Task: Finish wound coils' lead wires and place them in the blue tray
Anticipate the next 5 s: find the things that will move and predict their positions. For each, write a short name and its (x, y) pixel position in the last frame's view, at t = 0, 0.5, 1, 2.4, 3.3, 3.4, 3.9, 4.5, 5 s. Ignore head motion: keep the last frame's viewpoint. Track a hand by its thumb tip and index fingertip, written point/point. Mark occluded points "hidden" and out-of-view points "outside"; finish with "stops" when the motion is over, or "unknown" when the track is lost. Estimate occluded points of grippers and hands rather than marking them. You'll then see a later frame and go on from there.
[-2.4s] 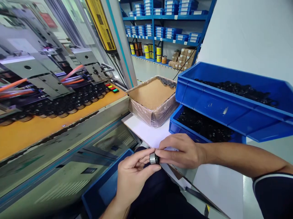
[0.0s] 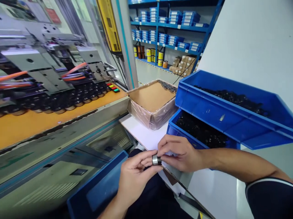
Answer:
silver stator core: (155, 160) (153, 159) (156, 168) (139, 148) (101, 83) hidden hidden hidden hidden
black plastic end cap: (159, 161) (157, 159) (156, 163) (138, 145) hidden hidden hidden hidden hidden
silver stator core: hidden hidden hidden hidden hidden hidden hidden (138, 126) (135, 173)
left hand: (164, 165)/(157, 152) (162, 163)/(153, 150) (164, 171)/(159, 156) (130, 149)/(129, 145) (103, 88)/(101, 82) (135, 88)/(134, 83) (168, 91)/(166, 88) (142, 127)/(143, 121) (141, 178)/(139, 169)
right hand: (161, 157)/(159, 157) (161, 162)/(158, 157) (164, 171)/(160, 164) (160, 161)/(156, 150) (188, 133)/(184, 134) (190, 132)/(186, 135) (191, 129)/(186, 133) (183, 123)/(179, 123) (154, 174)/(149, 174)

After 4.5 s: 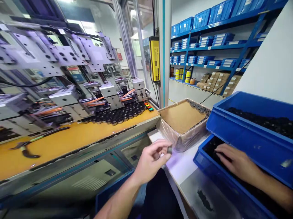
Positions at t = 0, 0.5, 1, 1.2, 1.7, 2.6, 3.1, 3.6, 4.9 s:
silver stator core: (169, 150) (167, 210) (182, 218) outside outside outside (166, 201) (139, 210) outside
black plastic end cap: hidden outside outside outside outside (150, 218) (162, 200) (138, 204) hidden
left hand: (173, 152)/(174, 146) (172, 218)/(173, 207) outside/(185, 203) outside/(183, 202) outside/(186, 209) outside (177, 214)/(172, 195) outside/(146, 202) outside
right hand: (217, 154)/(212, 153) outside/(183, 218) outside outside/(186, 217) outside/(186, 217) (228, 136)/(229, 127) unknown

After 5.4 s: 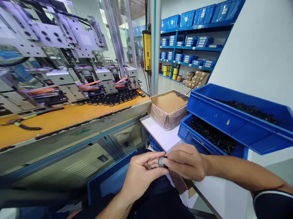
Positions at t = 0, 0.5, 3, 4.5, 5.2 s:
silver stator core: (162, 162) (154, 169) hidden hidden hidden
black plastic end cap: (165, 160) (154, 166) hidden hidden hidden
black-handled cutting pliers: (26, 119) (26, 119) (26, 119) outside outside
left hand: (172, 172)/(167, 154) (153, 170)/(153, 166) unknown
right hand: (170, 169)/(164, 162) (161, 171)/(154, 167) (17, 140)/(28, 116) outside outside

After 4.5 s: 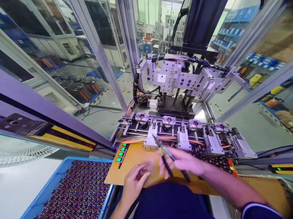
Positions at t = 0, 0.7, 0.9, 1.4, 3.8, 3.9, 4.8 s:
black-handled cutting pliers: (167, 156) (150, 115) (149, 115) (148, 116) (213, 121) (213, 121) (242, 123)
left hand: (148, 172)/(148, 166) (144, 167)/(145, 166) (145, 168)/(145, 166) (144, 168)/(145, 167) (147, 167)/(142, 163) (147, 167)/(142, 163) unknown
right hand: (171, 164)/(158, 162) (141, 114)/(143, 115) (142, 115)/(144, 115) (139, 115)/(142, 116) (202, 122)/(209, 124) (202, 122)/(208, 124) (232, 125)/(236, 127)

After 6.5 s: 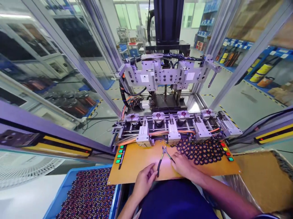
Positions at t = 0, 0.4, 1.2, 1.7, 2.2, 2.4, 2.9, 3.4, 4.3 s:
copper-wound coil: (132, 117) (132, 117) (131, 116) (135, 161) (138, 159) stops
copper-wound coil: (158, 115) (158, 115) (157, 115) (149, 160) (146, 159) stops
copper-wound coil: (184, 114) (184, 114) (184, 114) (184, 114) (184, 114) (184, 114) (182, 113) (150, 154) (146, 163)
copper-wound coil: (208, 112) (208, 112) (208, 112) (208, 112) (208, 112) (208, 113) (208, 113) (181, 150) hidden
left hand: (155, 169)/(156, 165) (129, 127)/(126, 124) (134, 116)/(134, 113) (138, 161)/(139, 165) (151, 153)/(152, 147) (174, 120)/(175, 115) (184, 117)/(185, 113) (149, 159)/(153, 157) (150, 159)/(149, 155)
right hand: (171, 161)/(170, 162) (164, 129)/(162, 127) (152, 117)/(152, 114) (151, 164)/(152, 165) (201, 120)/(199, 120) (205, 114)/(207, 112) (203, 114)/(204, 112) (184, 153)/(181, 154) (190, 162)/(187, 159)

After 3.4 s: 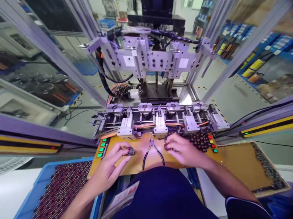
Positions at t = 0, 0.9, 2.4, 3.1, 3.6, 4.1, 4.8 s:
copper-wound coil: (130, 151) (130, 157) (123, 158) stops
copper-wound coil: (167, 146) hidden (129, 159) stops
black-capped unwound stator: hidden (178, 153) (112, 109) (114, 106) (112, 107) (114, 108) (114, 108)
black-capped unwound stator: hidden hidden hidden hidden hidden (182, 139) (160, 162)
left hand: (129, 157)/(133, 155) (135, 153)/(134, 149) (115, 158)/(110, 153) (117, 157)/(113, 152) (118, 157)/(114, 153) (119, 156)/(115, 151) (154, 169)/(159, 158)
right hand: (169, 149)/(166, 150) (176, 156)/(174, 153) (111, 110)/(112, 112) (113, 107)/(115, 110) (119, 110)/(116, 113) (181, 141)/(177, 136) (163, 165)/(161, 165)

